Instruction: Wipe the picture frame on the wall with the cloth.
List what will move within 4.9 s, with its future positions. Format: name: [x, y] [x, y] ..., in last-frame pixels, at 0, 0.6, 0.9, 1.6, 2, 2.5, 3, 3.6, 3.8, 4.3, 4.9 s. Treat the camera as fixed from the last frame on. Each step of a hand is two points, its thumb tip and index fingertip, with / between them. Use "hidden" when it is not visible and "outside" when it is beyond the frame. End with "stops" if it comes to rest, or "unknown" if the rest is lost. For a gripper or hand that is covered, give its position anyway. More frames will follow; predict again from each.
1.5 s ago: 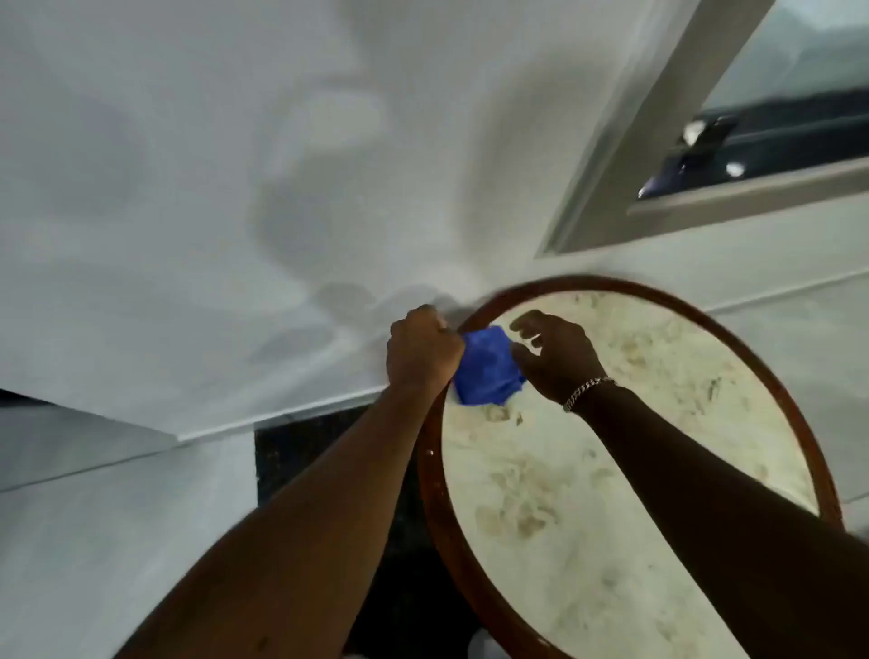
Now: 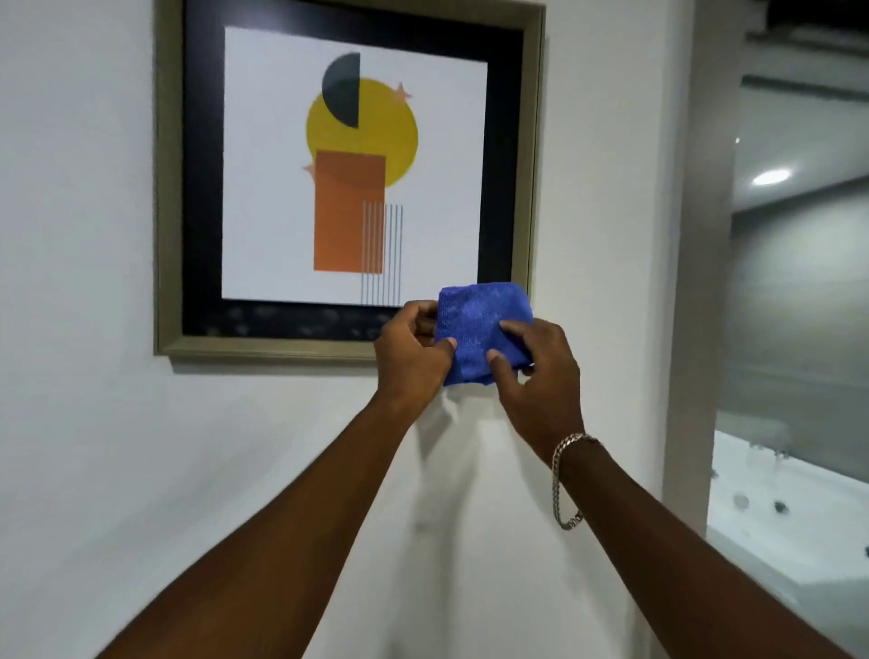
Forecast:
blue cloth: [481, 330] [457, 322] [455, 322] [453, 333] [431, 334] [426, 340] [398, 330] [388, 331] [381, 337] [322, 334] [289, 327]
left hand: [450, 341]/[444, 308] [394, 272]/[399, 220] [381, 268]/[385, 203] [377, 268]/[381, 199] [351, 272]/[360, 203] [327, 274]/[343, 204] [324, 270]/[335, 193] [317, 260]/[326, 186] [314, 262]/[326, 188] [295, 247]/[304, 171] [289, 246]/[298, 170]
right hand: [496, 355]/[504, 327] [428, 349]/[455, 307] [422, 330]/[455, 300] [412, 337]/[440, 313] [394, 342]/[423, 317] [393, 345]/[419, 322] [363, 334]/[389, 313] [348, 322]/[376, 313] [348, 328]/[376, 318] [286, 332]/[317, 315] [252, 317]/[291, 308]

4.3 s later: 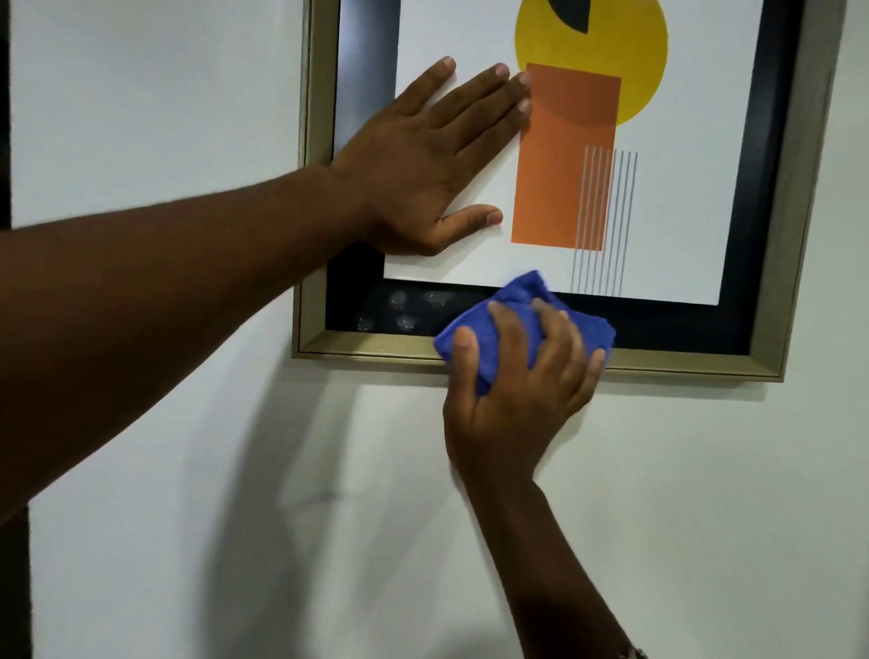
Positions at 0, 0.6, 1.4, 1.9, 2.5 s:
blue cloth: [523, 333] [479, 322] [405, 324] [450, 334] [663, 349]
left hand: [499, 205]/[520, 89] [490, 204]/[510, 87] [480, 204]/[511, 95] [476, 201]/[507, 104] [604, 350]/[580, 317]
right hand: [478, 329]/[505, 306] [431, 306]/[473, 294] [332, 295]/[365, 288] [406, 330]/[425, 319] [654, 344]/[644, 336]

